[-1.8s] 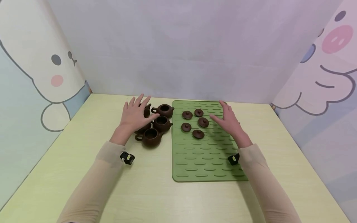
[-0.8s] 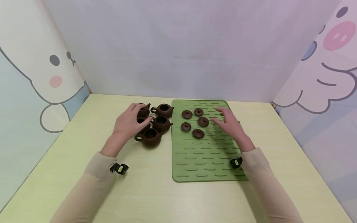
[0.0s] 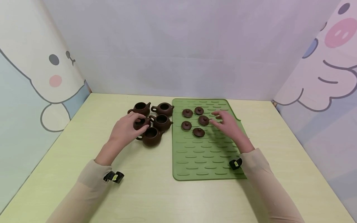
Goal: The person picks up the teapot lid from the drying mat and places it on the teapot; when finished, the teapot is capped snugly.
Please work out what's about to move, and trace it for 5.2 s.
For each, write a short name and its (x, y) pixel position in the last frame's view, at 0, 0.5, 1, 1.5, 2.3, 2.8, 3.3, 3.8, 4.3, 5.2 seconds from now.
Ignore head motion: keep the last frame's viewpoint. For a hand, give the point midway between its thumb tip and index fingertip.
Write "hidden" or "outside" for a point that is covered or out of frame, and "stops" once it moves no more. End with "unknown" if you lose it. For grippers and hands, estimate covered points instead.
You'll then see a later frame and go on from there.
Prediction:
brown clay teapot lid: (199, 132) (199, 132) (199, 132) (199, 132) (198, 132) (197, 132) (191, 129) (181, 127) (171, 127) (159, 127)
left hand: (144, 123) (143, 128) (142, 132) (141, 135) stops
right hand: (212, 117) (210, 120) (206, 124) (203, 126) (200, 130) (198, 131) (192, 128) (182, 126) (171, 126) (158, 126)

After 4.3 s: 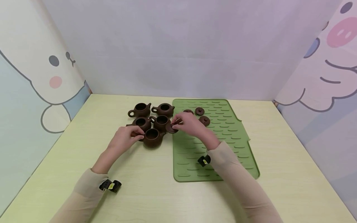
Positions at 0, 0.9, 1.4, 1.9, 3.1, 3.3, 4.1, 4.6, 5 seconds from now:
brown clay teapot lid: (172, 128) (159, 128) (154, 130) (151, 132) stops
left hand: (142, 137) (141, 137) (141, 137) (142, 137) (141, 135) (139, 132) (133, 125) (131, 123) (130, 123)
right hand: (172, 127) (159, 127) (154, 129) (151, 130) (154, 130) (157, 128) (172, 123) (180, 122) (184, 122)

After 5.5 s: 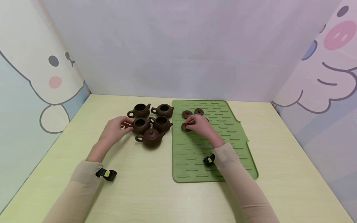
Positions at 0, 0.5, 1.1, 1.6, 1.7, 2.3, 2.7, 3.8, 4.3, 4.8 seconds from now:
brown clay teapot lid: (186, 127) (186, 127) (184, 124) (179, 121) (177, 120) (164, 119) (154, 119) (139, 123) stops
right hand: (186, 126) (186, 126) (184, 122) (178, 119) (177, 119) (164, 117) (154, 118) (137, 121) stops

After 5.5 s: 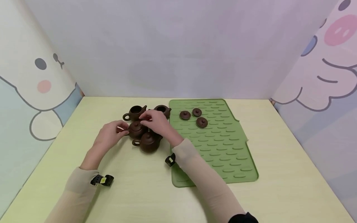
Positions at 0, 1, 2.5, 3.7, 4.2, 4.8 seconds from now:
brown clay teapot lid: (202, 123) hidden (202, 122) (180, 117) (169, 118) (158, 121)
left hand: (126, 130) (148, 120) (150, 122) stops
right hand: (138, 121) (185, 113) (204, 120) (181, 116) (169, 117) (158, 119)

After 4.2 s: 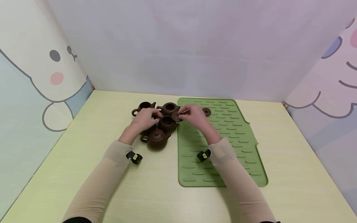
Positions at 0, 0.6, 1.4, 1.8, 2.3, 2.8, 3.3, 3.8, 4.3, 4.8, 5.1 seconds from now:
brown clay teapot lid: (177, 116) (167, 118) stops
brown clay teapot lid: (194, 114) (194, 114) (194, 114) (194, 114) (194, 114) (194, 114) (193, 114) (193, 114) (186, 108) (171, 103) (160, 102)
left hand: (159, 119) (159, 119) (159, 116) (151, 109) (141, 105) (136, 109) stops
right hand: (178, 115) (167, 117) (170, 117) (184, 110) (193, 111) (194, 112) (195, 112) (194, 112) (188, 106) (172, 101) (161, 100)

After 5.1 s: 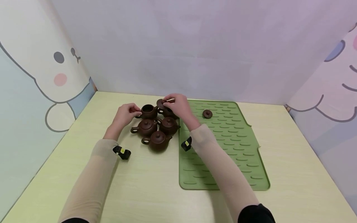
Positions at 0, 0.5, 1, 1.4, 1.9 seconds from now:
brown clay teapot lid: (162, 104) (149, 105) (147, 109) stops
left hand: (138, 112) (138, 112) (138, 112) (139, 111) (143, 103)
right hand: (162, 102) (148, 103) (146, 106) (152, 104) (169, 99)

